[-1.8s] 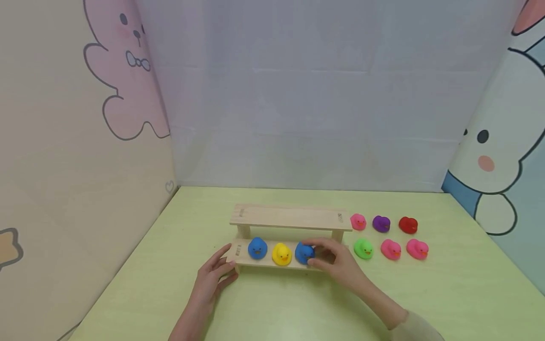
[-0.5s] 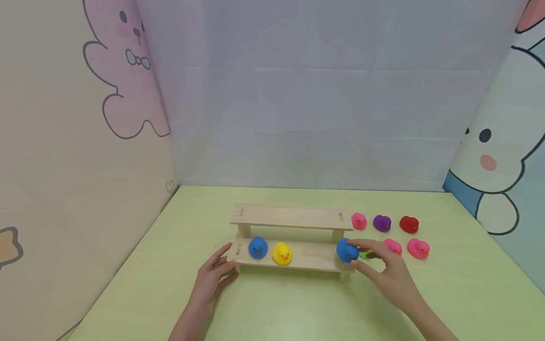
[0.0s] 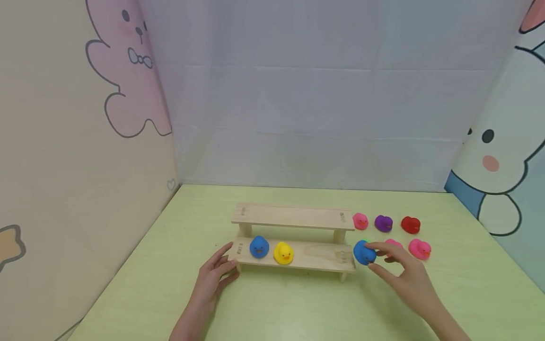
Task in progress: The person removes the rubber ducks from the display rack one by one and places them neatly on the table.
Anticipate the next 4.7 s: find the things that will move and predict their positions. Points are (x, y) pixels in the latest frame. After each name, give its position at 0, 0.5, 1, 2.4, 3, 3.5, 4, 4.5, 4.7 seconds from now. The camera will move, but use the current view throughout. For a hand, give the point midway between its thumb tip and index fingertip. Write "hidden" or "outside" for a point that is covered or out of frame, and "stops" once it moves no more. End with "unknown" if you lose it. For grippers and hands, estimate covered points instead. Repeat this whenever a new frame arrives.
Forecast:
blue rubber duck: (364, 253) (371, 263) (374, 276) (375, 282) stops
right hand: (365, 255) (373, 264) (375, 277) (375, 283) (375, 284) (373, 282) (375, 265) (371, 249) (364, 245)

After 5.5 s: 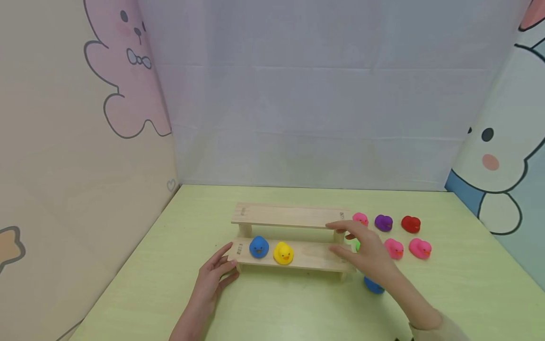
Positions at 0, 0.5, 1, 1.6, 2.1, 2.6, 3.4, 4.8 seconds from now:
yellow rubber duck: (284, 253) (284, 253) (284, 253) (283, 253) (285, 253) (297, 250) (320, 238) (384, 252)
right hand: (327, 238) (303, 240) (285, 248) (282, 254) (285, 254) (297, 251) (322, 240) (386, 254)

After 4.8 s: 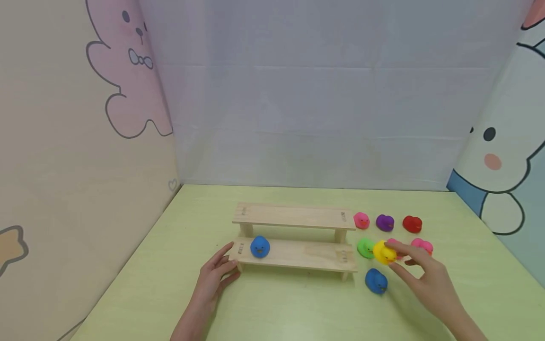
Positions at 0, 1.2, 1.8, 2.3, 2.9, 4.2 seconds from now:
yellow rubber duck: (385, 252) (402, 275) (403, 278) stops
right hand: (387, 254) (403, 276) (405, 280) stops

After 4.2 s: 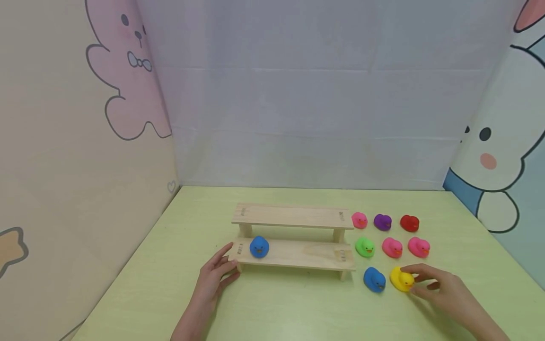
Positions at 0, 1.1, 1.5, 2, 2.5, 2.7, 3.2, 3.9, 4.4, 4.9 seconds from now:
right hand: (404, 280) (402, 262) (384, 247) (349, 228) (307, 224) (296, 223) (274, 229) (256, 241) (253, 249) (254, 248)

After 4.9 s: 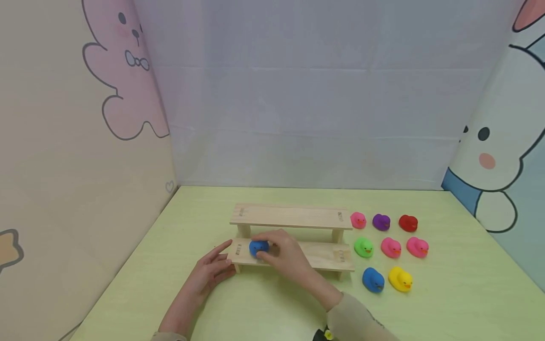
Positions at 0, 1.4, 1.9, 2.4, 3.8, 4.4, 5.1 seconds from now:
blue rubber duck: (259, 248) (273, 248) (293, 250) (314, 252) (374, 244) (402, 250) (424, 266)
right hand: (253, 248) (268, 249) (290, 250) (312, 254) (375, 246) (404, 251) (424, 267)

